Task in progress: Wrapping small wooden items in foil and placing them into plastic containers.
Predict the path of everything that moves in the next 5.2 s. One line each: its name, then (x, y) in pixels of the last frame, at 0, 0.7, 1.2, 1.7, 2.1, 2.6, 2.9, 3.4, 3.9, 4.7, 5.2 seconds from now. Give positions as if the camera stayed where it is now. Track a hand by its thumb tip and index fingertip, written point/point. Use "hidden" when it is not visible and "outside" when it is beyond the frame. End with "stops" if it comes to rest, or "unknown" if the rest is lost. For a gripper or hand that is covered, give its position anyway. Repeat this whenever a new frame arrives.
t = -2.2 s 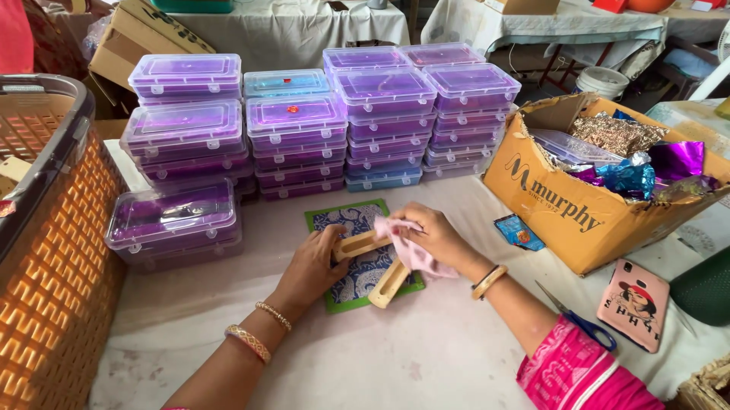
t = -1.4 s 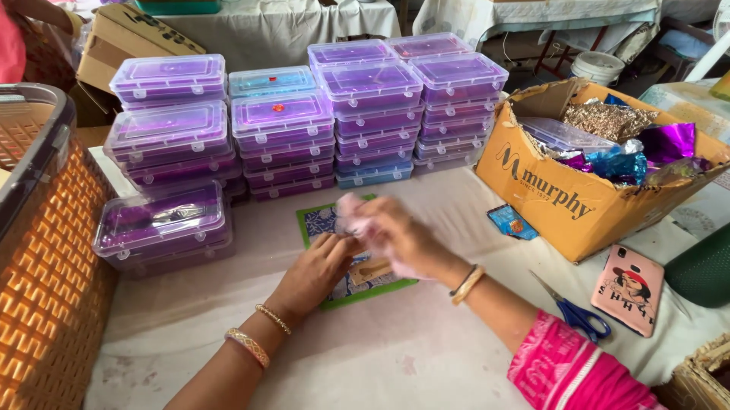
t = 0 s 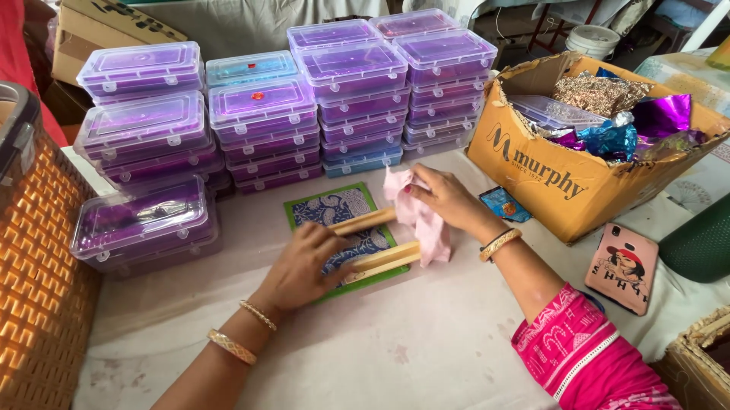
pink cloth: (420, 219) (384, 263) (426, 242) (435, 245) (440, 225) (395, 217) (415, 247) (429, 220) (396, 204) (409, 191) (406, 239)
grooved wooden case half: (380, 262) (383, 261) (385, 260) (374, 250) (368, 254) (368, 254) (368, 254) (368, 254) (368, 254) (373, 250) (367, 253)
left hand: (353, 269)/(348, 246) (358, 276)/(344, 259) (357, 278)/(344, 258) (346, 271)/(329, 253) (326, 241)/(315, 223) (330, 247)/(332, 220) (334, 243)/(336, 217) (320, 230)/(309, 242) (328, 236)/(315, 233) (345, 259)/(327, 246) (351, 269)/(333, 252)
right hand: (409, 190)/(410, 180) (385, 282)/(364, 267) (396, 231)/(397, 222) (402, 251)/(397, 236) (418, 186)/(422, 192) (389, 200)/(384, 187) (380, 229)/(375, 221) (415, 189)/(416, 182) (411, 209)/(399, 198) (419, 192)/(421, 183) (413, 244)/(398, 228)

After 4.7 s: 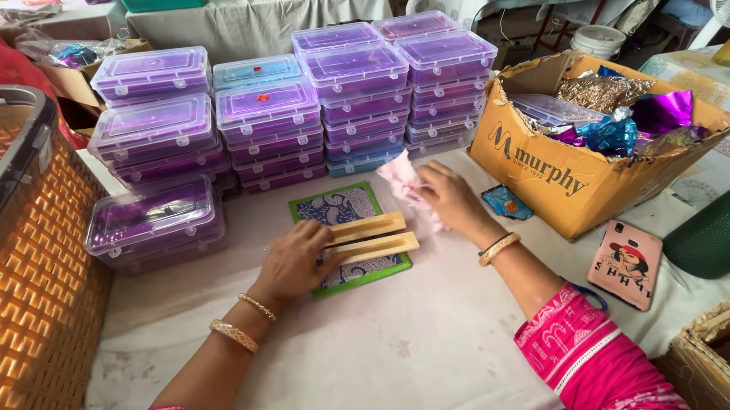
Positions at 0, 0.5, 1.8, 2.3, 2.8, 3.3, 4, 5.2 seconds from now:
pink cloth: (408, 188) (406, 235) (453, 215) (434, 227) (342, 250) (391, 223) (391, 223) (384, 235)
grooved wooden case half: (365, 227) (366, 225) (374, 241) (372, 238) (361, 236) (352, 234) (348, 231) (342, 250)
grooved wooden case half: (374, 247) (368, 249) (366, 253) (367, 247) (358, 244) (350, 241) (349, 237) (345, 253)
small blue packet: (506, 203) (506, 203) (506, 203) (506, 203) (506, 203) (506, 203) (518, 225) (524, 219)
left hand: (346, 256)/(329, 244) (352, 265)/(335, 249) (342, 267)/(334, 246) (339, 262)/(332, 243) (336, 263)/(331, 235) (333, 254)/(319, 233) (331, 251)/(318, 231) (349, 262)/(342, 242)
right hand: (419, 189)/(420, 181) (414, 240)/(399, 226) (390, 266)/(381, 239) (423, 251)/(400, 215) (353, 264)/(352, 244) (403, 210)/(392, 197) (501, 221)/(498, 215) (358, 259)/(346, 228)

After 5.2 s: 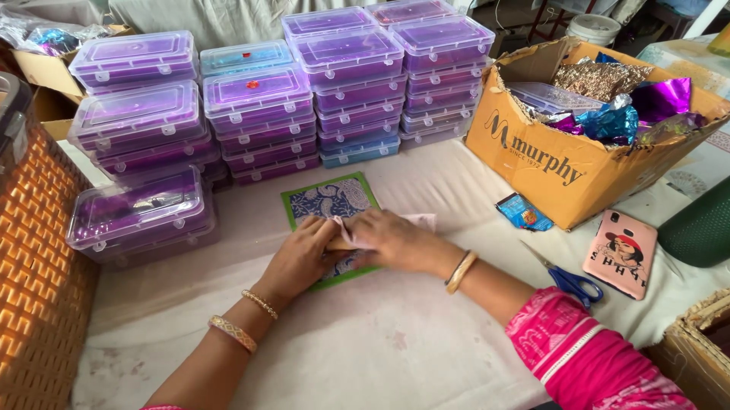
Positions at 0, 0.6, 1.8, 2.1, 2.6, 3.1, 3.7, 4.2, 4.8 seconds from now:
pink cloth: (382, 228) (411, 191) (411, 195) (420, 196) (450, 189) stops
grooved wooden case half: (342, 241) (345, 218) (340, 213) (339, 211) (337, 208) (333, 209) (331, 211) (332, 207) (341, 205)
grooved wooden case half: (342, 246) (347, 224) (343, 222) (341, 221) (340, 218) (336, 218) (334, 221) (333, 218) (343, 215)
blue and silver foil sheet: (608, 58) (608, 58) (608, 58) (608, 58) (608, 58) (615, 95) (620, 69) (695, 31) (428, 135)
left hand: (346, 255)/(339, 235) (324, 242)/(312, 217) (325, 245)/(311, 214) (322, 245)/(310, 214) (322, 241)/(310, 211) (318, 241)/(307, 211) (315, 241)/(303, 214) (316, 240)/(304, 211) (317, 214)/(292, 179)
right hand: (355, 252)/(343, 221) (411, 197)/(415, 182) (399, 196)/(400, 181) (409, 185)/(410, 173) (529, 77)/(529, 70) (634, 77)/(631, 62) (627, 68)/(626, 56) (721, 10)/outside (427, 90)/(409, 62)

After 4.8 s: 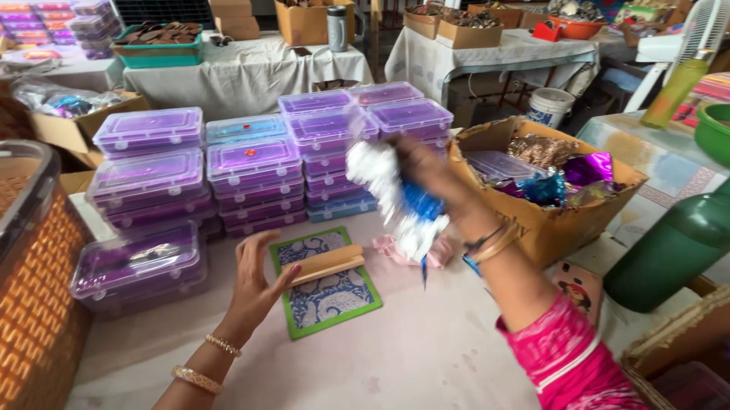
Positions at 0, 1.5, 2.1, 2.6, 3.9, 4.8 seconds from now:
grooved wooden case half: (323, 260) (332, 243) (348, 223) (342, 188) (312, 256) (324, 269)
grooved wooden case half: (325, 269) (330, 251) (347, 229) (338, 192) (310, 263) (325, 280)
blue and silver foil sheet: (399, 199) (304, 330) (320, 272) (308, 297) (323, 286) (319, 276)
left hand: (301, 267)/(280, 236) (290, 292)/(287, 290) (309, 301)/(290, 262) (288, 295)/(303, 266) (281, 278)/(279, 240) (305, 292)/(297, 265)
right hand: (396, 166)/(381, 143) (352, 268)/(355, 247) (360, 241)/(360, 223) (356, 205)/(340, 182) (322, 271)/(318, 247) (353, 291)/(337, 260)

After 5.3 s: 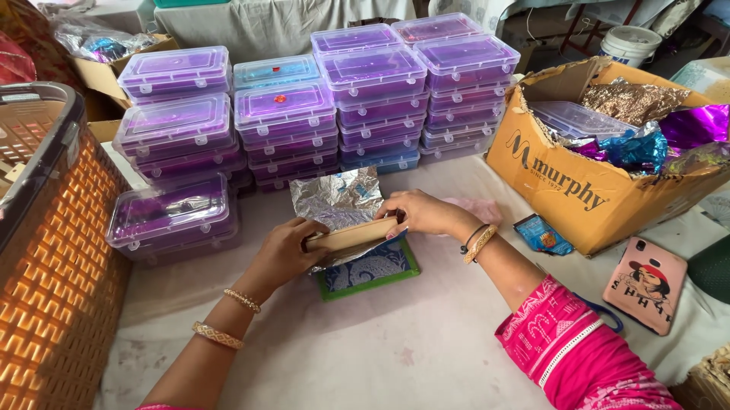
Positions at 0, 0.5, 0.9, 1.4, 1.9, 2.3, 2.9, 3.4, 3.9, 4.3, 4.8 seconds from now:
grooved wooden case half: (351, 233) (352, 235) (353, 236) (328, 240) hidden hidden hidden hidden hidden hidden hidden
grooved wooden case half: (354, 240) (355, 242) (355, 243) (329, 244) hidden hidden hidden hidden hidden hidden hidden
left hand: (326, 252)/(326, 233) (331, 258)/(331, 237) (330, 257)/(329, 240) (321, 253)/(326, 236) (321, 240)/(319, 234) (311, 233)/(310, 223) (343, 248)/(355, 221) (350, 249)/(356, 226) (351, 250)/(347, 227) (350, 251)/(340, 236) (345, 244)/(339, 237)
right hand: (389, 241)/(377, 221) (390, 244)/(378, 222) (383, 237)/(373, 223) (373, 224)/(375, 211) (368, 218)/(373, 204) (369, 221)/(377, 204) (372, 220)/(377, 204) (388, 206)/(390, 198) (383, 244)/(380, 219) (384, 244)/(383, 224) (380, 236)/(382, 225)

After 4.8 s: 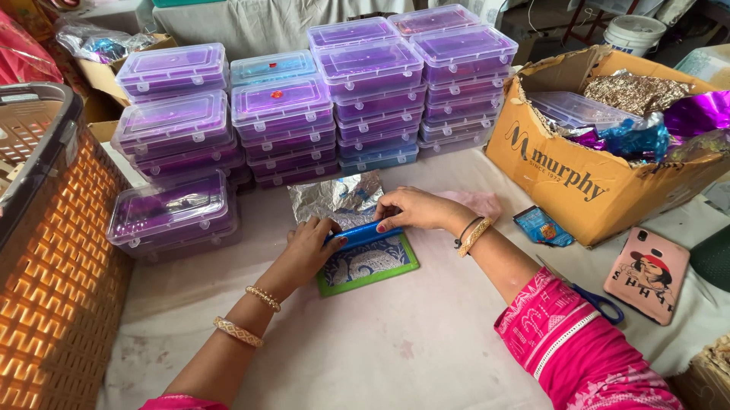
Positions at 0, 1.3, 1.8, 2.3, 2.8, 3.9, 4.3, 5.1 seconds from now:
blue and silver foil sheet: (346, 214) (348, 214) (346, 213) (350, 221) (350, 221) (351, 226) stops
left hand: (344, 241)/(338, 235) (338, 223)/(327, 227) (329, 230)/(322, 228) (332, 231)/(321, 234) (334, 238)/(325, 232) (332, 237)/(324, 230) (329, 231)/(324, 229) (320, 219)/(323, 215)
right hand: (379, 233)/(381, 221) (375, 238)/(376, 220) (373, 230)/(373, 215) (376, 231)/(377, 225) (373, 220)/(378, 216) (372, 228)/(370, 217) (370, 222)/(370, 215) (365, 210)/(368, 205)

